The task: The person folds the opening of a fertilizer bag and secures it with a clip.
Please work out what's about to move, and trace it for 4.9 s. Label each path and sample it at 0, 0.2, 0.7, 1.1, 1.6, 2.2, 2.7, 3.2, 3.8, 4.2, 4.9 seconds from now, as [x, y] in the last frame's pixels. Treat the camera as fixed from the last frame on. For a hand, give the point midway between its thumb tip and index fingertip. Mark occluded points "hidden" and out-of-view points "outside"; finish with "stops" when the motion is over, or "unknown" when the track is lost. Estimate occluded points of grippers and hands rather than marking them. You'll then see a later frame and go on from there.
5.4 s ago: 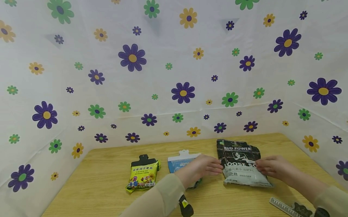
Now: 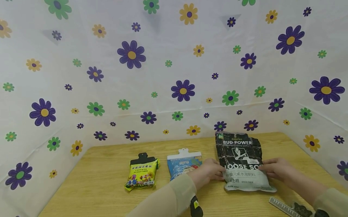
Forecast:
black and gray fertilizer bag: [242, 162] [242, 161] [242, 159] [243, 158] [242, 155] [241, 154] [242, 153] [243, 154] stops
left hand: [217, 164] [217, 164] [217, 164] [218, 164] [217, 162] [216, 160] [216, 158] [216, 158] [215, 158] [214, 157] [218, 152]

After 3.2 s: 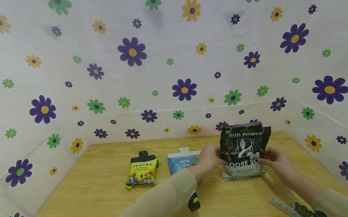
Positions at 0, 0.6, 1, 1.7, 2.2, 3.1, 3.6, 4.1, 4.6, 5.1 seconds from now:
left hand: [216, 157] [215, 158] [215, 156] [219, 151] [220, 147] [222, 142] [222, 140] [219, 140] stops
right hand: [247, 154] [248, 155] [249, 151] [248, 145] [251, 141] [254, 135] stops

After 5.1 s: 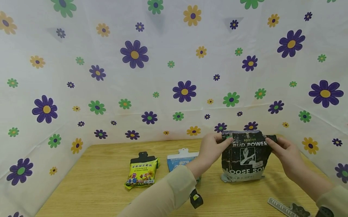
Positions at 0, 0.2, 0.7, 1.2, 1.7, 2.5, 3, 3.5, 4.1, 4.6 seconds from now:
left hand: [217, 140] [217, 140] [221, 136] [218, 131] [220, 136] [222, 141] [221, 143] stops
right hand: [254, 138] [254, 138] [253, 134] [250, 136] [250, 137] [248, 137] [246, 139] stops

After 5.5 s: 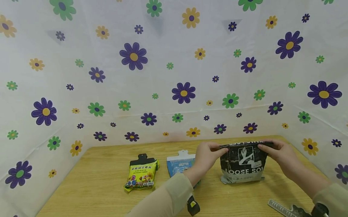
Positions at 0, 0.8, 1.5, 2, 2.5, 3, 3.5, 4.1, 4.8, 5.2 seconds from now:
right hand: [246, 142] [248, 143] [248, 144] [251, 144] [255, 146] [253, 151] [254, 156] [257, 161] [261, 168] [264, 172]

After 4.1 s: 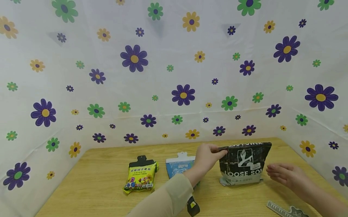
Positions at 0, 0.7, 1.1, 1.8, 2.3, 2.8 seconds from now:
right hand: [256, 163] [260, 170] [263, 174] [266, 180] [269, 186] [272, 190]

